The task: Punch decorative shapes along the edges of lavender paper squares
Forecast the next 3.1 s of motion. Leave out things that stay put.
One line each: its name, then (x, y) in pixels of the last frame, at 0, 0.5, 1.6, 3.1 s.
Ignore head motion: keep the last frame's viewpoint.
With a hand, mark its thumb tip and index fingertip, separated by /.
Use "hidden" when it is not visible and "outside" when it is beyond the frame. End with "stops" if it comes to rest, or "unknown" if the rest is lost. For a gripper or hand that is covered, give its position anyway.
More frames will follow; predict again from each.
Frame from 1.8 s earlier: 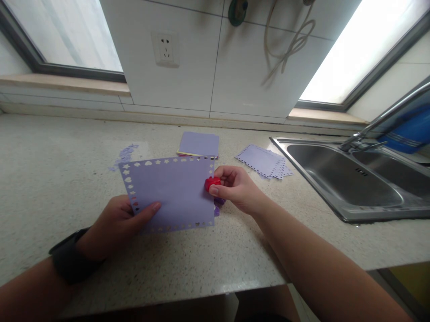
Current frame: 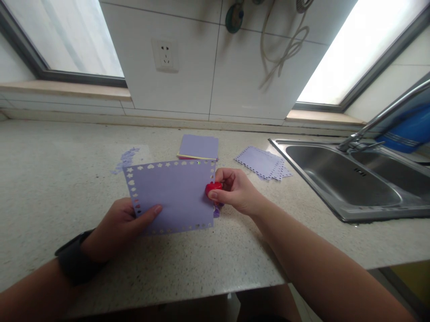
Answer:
red craft punch: (214, 190) (213, 186) (211, 179) (211, 185)
right hand: (206, 196)/(217, 188) (208, 189)/(212, 184) (209, 177)/(209, 179) (207, 191)/(208, 183)

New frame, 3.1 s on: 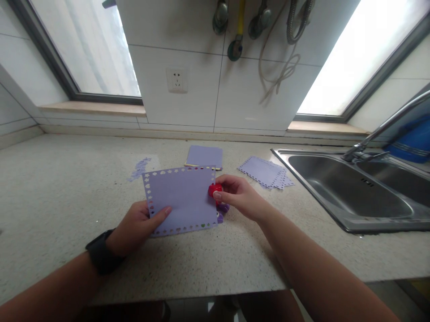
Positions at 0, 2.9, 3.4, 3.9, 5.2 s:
lavender paper square with punched border: (183, 200) (188, 224) (177, 250) (195, 241) (177, 256)
red craft punch: (215, 191) (225, 208) (213, 210) (208, 212) (196, 231)
left hand: (173, 208)/(173, 217) (160, 213)/(146, 214) (154, 229)/(180, 211) (170, 233)/(185, 221) (173, 245)/(183, 249)
right hand: (212, 197)/(213, 190) (224, 216)/(221, 202) (214, 217)/(208, 206) (211, 219)/(203, 211) (203, 236)/(191, 228)

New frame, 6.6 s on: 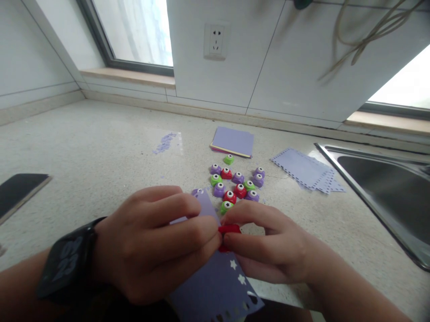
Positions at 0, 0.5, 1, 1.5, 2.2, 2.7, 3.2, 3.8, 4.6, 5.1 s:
lavender paper square with punched border: (207, 264) (211, 264) (208, 237) (212, 202) (213, 200) (216, 195) (204, 197) (212, 179) (221, 176) (224, 177)
red craft punch: (229, 236) (232, 237) (237, 217) (239, 204) (237, 201) (248, 184) (264, 176) hidden hidden hidden
left hand: (199, 235)/(218, 245) (203, 236)/(215, 242) (184, 176)/(192, 172) (216, 238)/(224, 219) (209, 231)/(227, 227) (198, 223)/(218, 221) (189, 202)/(191, 212) (194, 195)/(200, 180) (213, 202)/(217, 189) (215, 208)/(221, 193)
right hand: (236, 254)/(222, 250) (237, 254)/(227, 249) (239, 225)/(235, 223) (240, 216)/(237, 206) (235, 217)/(236, 201) (245, 196)/(249, 178) (257, 176)/(259, 177) (255, 182)/(259, 182) (234, 215)/(238, 213) (236, 215)/(238, 221)

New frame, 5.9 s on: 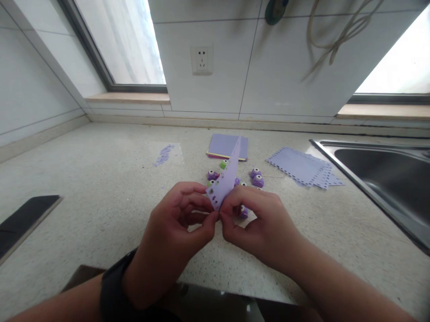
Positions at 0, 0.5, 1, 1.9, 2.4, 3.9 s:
lavender paper square with punched border: (225, 182) (222, 185) (216, 194) (226, 161) (206, 168) (205, 181)
left hand: (221, 215)/(209, 193) (215, 201)/(208, 195) (205, 189)/(200, 189) (196, 192)/(204, 205) (205, 187)/(203, 207) (209, 208)/(203, 224)
right hand: (226, 215)/(227, 220) (237, 201)/(239, 212) (240, 182)/(243, 189) (240, 180)/(235, 175) (227, 186)/(229, 186) (251, 172)/(254, 180)

